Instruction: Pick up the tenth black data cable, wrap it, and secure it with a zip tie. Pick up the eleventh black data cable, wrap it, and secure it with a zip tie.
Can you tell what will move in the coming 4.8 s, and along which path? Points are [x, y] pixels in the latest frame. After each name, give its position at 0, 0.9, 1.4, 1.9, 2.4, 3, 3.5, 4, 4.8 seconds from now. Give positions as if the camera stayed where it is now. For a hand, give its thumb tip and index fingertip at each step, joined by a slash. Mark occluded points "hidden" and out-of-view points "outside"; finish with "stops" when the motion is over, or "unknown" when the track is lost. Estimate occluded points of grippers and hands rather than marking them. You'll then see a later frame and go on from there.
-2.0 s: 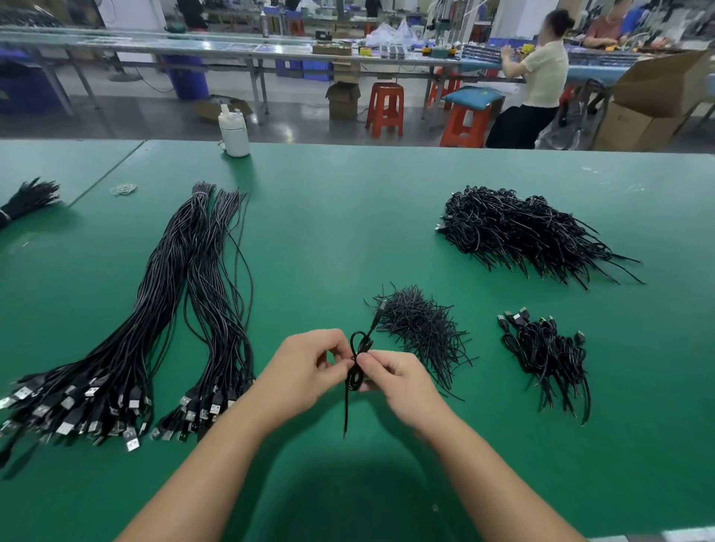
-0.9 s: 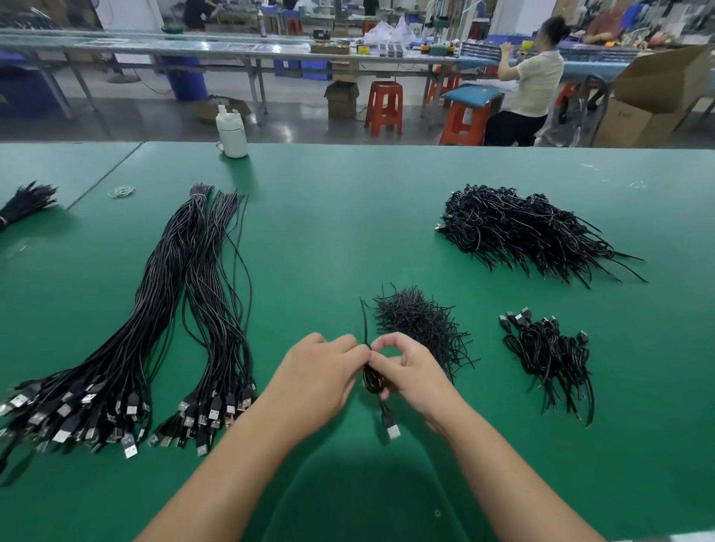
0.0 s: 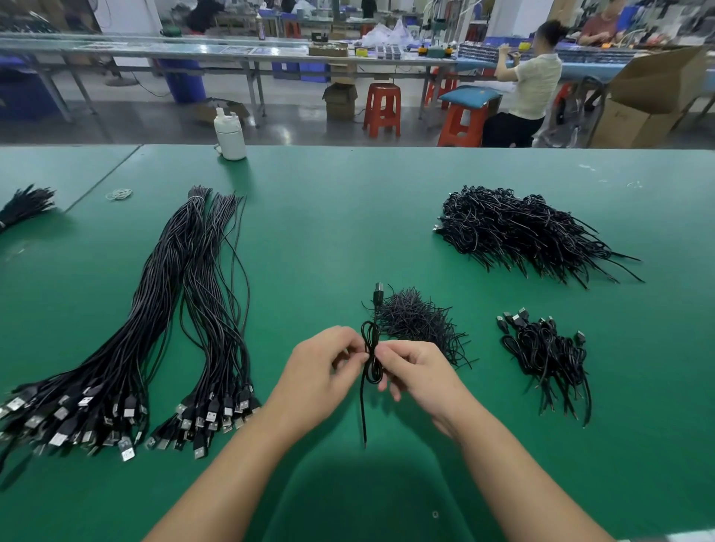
black USB cable: [371, 353] [511, 334] [513, 334] [518, 345] stops
black USB cable: [248, 311] [248, 311] [248, 311] [248, 311] [246, 314] [266, 319] [272, 313] [281, 341] [330, 414]
left hand: [362, 355]/[360, 357] [305, 383]/[310, 373] [305, 383]/[310, 374] [306, 384]/[305, 373] [227, 362]/[230, 342] [321, 367]/[322, 358] [374, 341]/[386, 340] [368, 330]/[385, 318] [329, 304]/[365, 328]
right hand: [374, 347]/[362, 357] [501, 326]/[515, 345] [498, 327]/[512, 333] [458, 354]/[459, 371] [459, 357]/[459, 373] [458, 359]/[459, 373] [400, 370]/[384, 355] [356, 363]/[348, 364] [380, 358]/[386, 384]

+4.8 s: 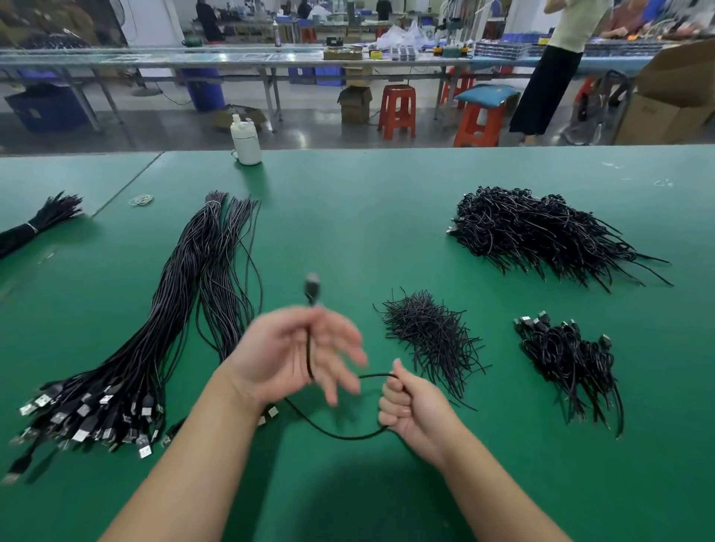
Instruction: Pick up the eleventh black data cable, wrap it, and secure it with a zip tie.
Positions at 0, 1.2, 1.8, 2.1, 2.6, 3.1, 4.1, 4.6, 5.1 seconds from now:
black USB cable: [335, 419] [329, 336] [360, 344] [354, 346] [363, 372] [362, 390] [376, 398] [379, 379] [378, 387]
left hand: [336, 308]/[372, 333] [311, 291]/[341, 290] [353, 333]/[371, 345] [358, 314]/[383, 333] [381, 339]/[394, 365] [383, 366]/[396, 398] [377, 382]/[361, 409] [387, 378]/[382, 372] [381, 378]/[359, 384]
right hand: [389, 362]/[395, 389] [357, 366]/[371, 399] [371, 348]/[368, 371] [358, 365]/[354, 392] [351, 394]/[362, 381] [340, 409]/[354, 400] [371, 404]/[374, 402] [373, 390]/[362, 401] [370, 400]/[359, 391]

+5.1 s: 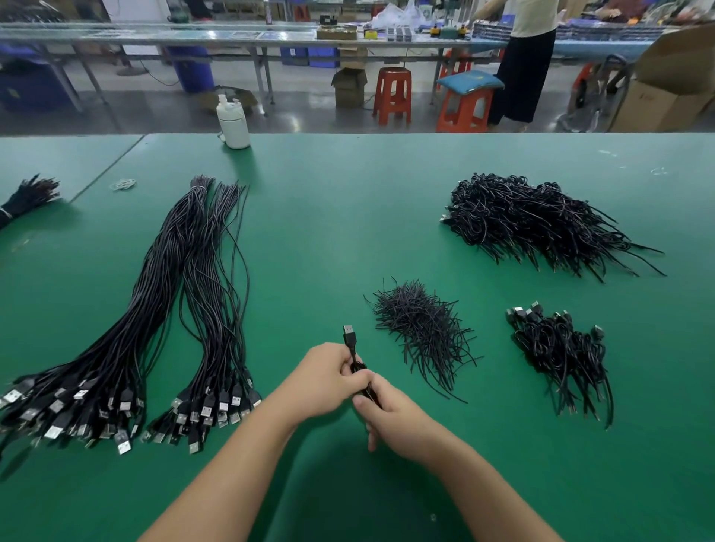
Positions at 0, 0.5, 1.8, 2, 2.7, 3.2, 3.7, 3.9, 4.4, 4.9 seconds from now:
black USB cable: [364, 382] [367, 363] [333, 381] [335, 379] [336, 380] [343, 345] [372, 358] [375, 357] [373, 363] [365, 371]
black twist tie: hidden hidden hidden hidden [391, 319] [398, 350] [390, 350] [389, 350] [372, 360] [370, 360]
left hand: [369, 372]/[345, 378] [368, 325]/[353, 327] [390, 341]/[389, 337] [391, 342]/[394, 348] [389, 343]/[397, 342] [392, 346]/[403, 346] [365, 368]/[372, 365] [364, 369]/[370, 365] [353, 368]/[367, 372] [362, 363]/[368, 366]
right hand: [357, 395]/[345, 385] [364, 373]/[371, 391] [356, 443]/[362, 429] [358, 440]/[363, 428] [355, 458]/[359, 435] [357, 383]/[362, 384] [372, 365]/[372, 381] [373, 362]/[380, 380] [366, 369]/[367, 385] [370, 373]/[371, 390]

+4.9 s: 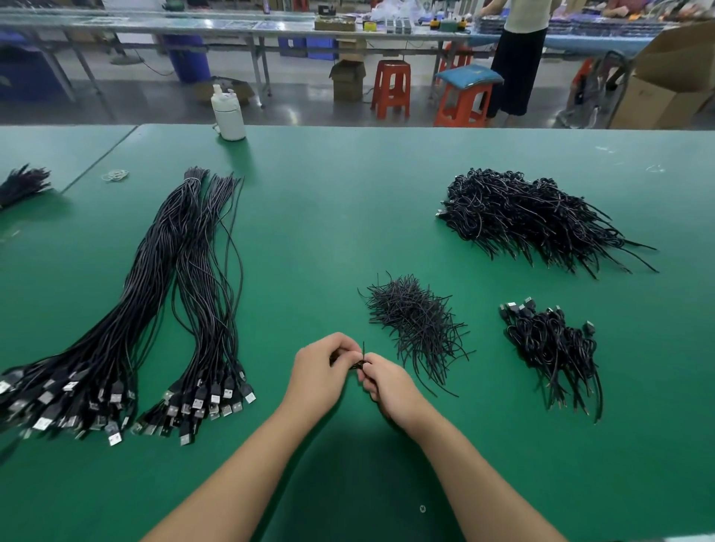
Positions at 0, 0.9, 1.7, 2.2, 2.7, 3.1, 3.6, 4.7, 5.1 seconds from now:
black USB cable: [357, 364] [344, 384] [342, 387] [343, 383] [349, 384] [355, 376] [350, 379] [358, 385] [352, 376]
black twist tie: [363, 353] [348, 377] [334, 387] [340, 381] [346, 380] [351, 363] [349, 368] [354, 373] [355, 366]
left hand: [355, 356]/[361, 359] [351, 364]/[344, 380] [324, 376]/[324, 376] [336, 377]/[336, 385] [338, 375]/[336, 378] [338, 358]/[341, 364] [337, 364]/[338, 365] [342, 374]/[343, 378] [346, 355]/[339, 370]
right hand: [363, 366]/[364, 383] [348, 385]/[354, 390] [345, 385]/[354, 371] [351, 393]/[344, 367] [348, 390]/[340, 374] [352, 354]/[342, 381] [352, 363]/[338, 376] [355, 372]/[340, 382] [357, 367]/[341, 362]

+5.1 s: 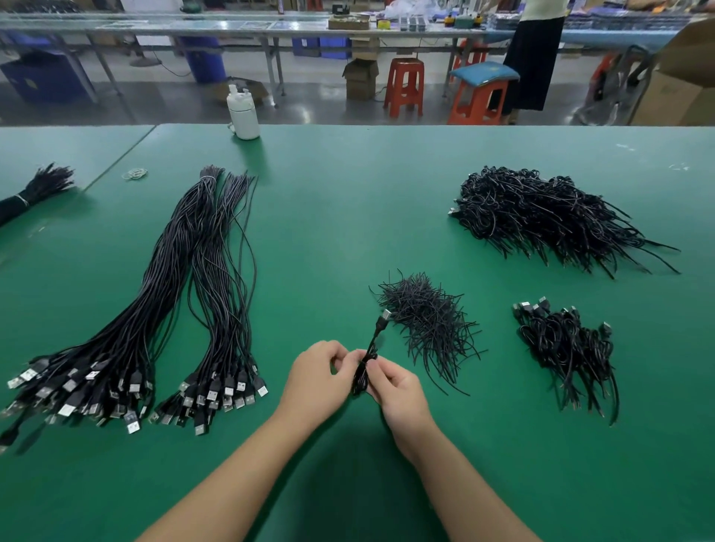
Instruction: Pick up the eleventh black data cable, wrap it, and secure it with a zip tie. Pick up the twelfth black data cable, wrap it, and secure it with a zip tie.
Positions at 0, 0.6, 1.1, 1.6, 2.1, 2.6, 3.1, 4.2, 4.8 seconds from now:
black USB cable: [363, 372] [359, 379] [367, 383] [465, 327] [512, 331] [517, 347] stops
black USB cable: hidden hidden hidden hidden hidden hidden hidden [303, 350] [346, 385]
left hand: [357, 351]/[349, 366] [347, 361]/[347, 369] [350, 369]/[352, 373] [318, 362]/[322, 355] [315, 365]/[320, 362] [311, 364]/[314, 360] [271, 357]/[304, 356] [364, 331]/[370, 334] [367, 334]/[379, 336]
right hand: [367, 364]/[352, 358] [361, 371]/[346, 367] [362, 368]/[353, 380] [460, 307]/[467, 325] [530, 332]/[533, 329] [356, 359]/[353, 352] [366, 364]/[362, 360] [338, 387]/[344, 360] [362, 363]/[356, 384]

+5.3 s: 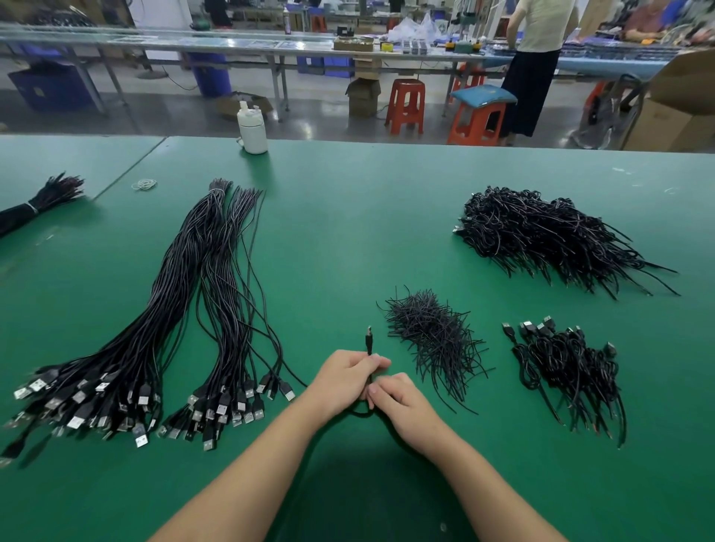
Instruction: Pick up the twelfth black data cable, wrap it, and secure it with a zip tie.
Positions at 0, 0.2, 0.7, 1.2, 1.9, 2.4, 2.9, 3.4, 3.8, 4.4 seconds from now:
black USB cable: [360, 408] [364, 387] [338, 406] [343, 363] [335, 379] [316, 340] [342, 384] [340, 355] [354, 367] [369, 368]
left hand: [378, 355]/[393, 365] [360, 328]/[383, 331] [371, 389]/[372, 422] [343, 341]/[363, 341] [345, 343]/[362, 361] [298, 312]/[318, 312] [353, 374]/[357, 396] [336, 321]/[355, 326] [361, 334]/[371, 343] [366, 341]/[363, 362]
right hand: [370, 387]/[367, 408] [376, 383]/[372, 412] [368, 372]/[380, 395] [362, 358]/[365, 383] [349, 381]/[381, 404] [349, 380]/[354, 409] [365, 348]/[364, 376] [343, 375]/[338, 399] [340, 385]/[339, 362] [367, 377]/[376, 388]

